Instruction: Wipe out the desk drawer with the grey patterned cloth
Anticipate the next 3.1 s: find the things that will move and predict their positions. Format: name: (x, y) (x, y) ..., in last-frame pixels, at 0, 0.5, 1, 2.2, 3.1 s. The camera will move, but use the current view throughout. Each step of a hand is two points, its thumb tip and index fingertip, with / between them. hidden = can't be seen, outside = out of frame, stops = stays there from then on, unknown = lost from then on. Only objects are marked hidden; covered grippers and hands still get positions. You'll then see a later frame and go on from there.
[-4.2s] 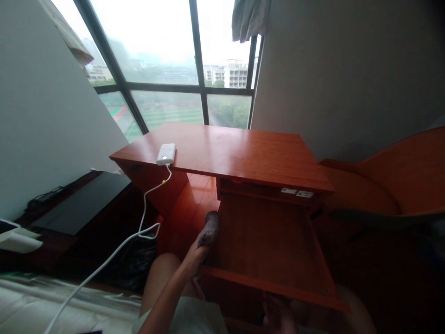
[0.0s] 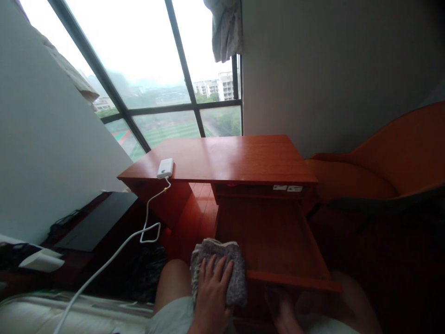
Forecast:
grey patterned cloth: (221, 265) (288, 272) (295, 270) (264, 268) (343, 250)
left hand: (224, 306)/(233, 261) (316, 313)/(317, 277) (327, 327)/(321, 285) (205, 260)/(208, 259) (206, 258)/(208, 257)

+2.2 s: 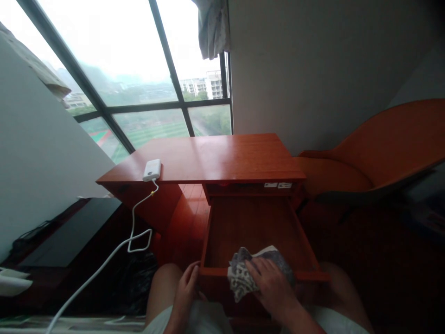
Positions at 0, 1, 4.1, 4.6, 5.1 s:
grey patterned cloth: (259, 267) (331, 242) hidden (325, 254) (270, 232)
red-brown wooden desk drawer: (255, 236) (255, 236) (256, 230) (256, 221) (250, 215)
left hand: (199, 265)/(202, 264) (200, 263)/(202, 261) (203, 256)/(200, 255) (206, 237)/(204, 239) (206, 231)/(206, 233)
right hand: (252, 288)/(245, 263) (332, 240)/(326, 239) unknown

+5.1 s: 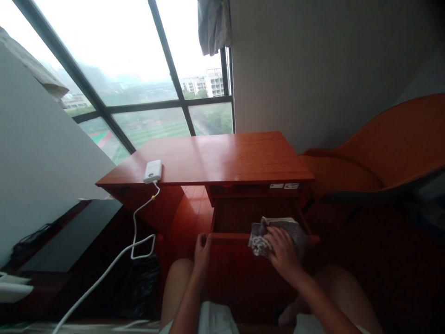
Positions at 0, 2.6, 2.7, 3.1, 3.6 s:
grey patterned cloth: (277, 236) (225, 238) (231, 238) (282, 242) (322, 240)
right hand: (265, 246)/(262, 239) (223, 226)/(216, 229) (229, 226)/(224, 229) (281, 235)/(275, 232) (327, 237)/(319, 228)

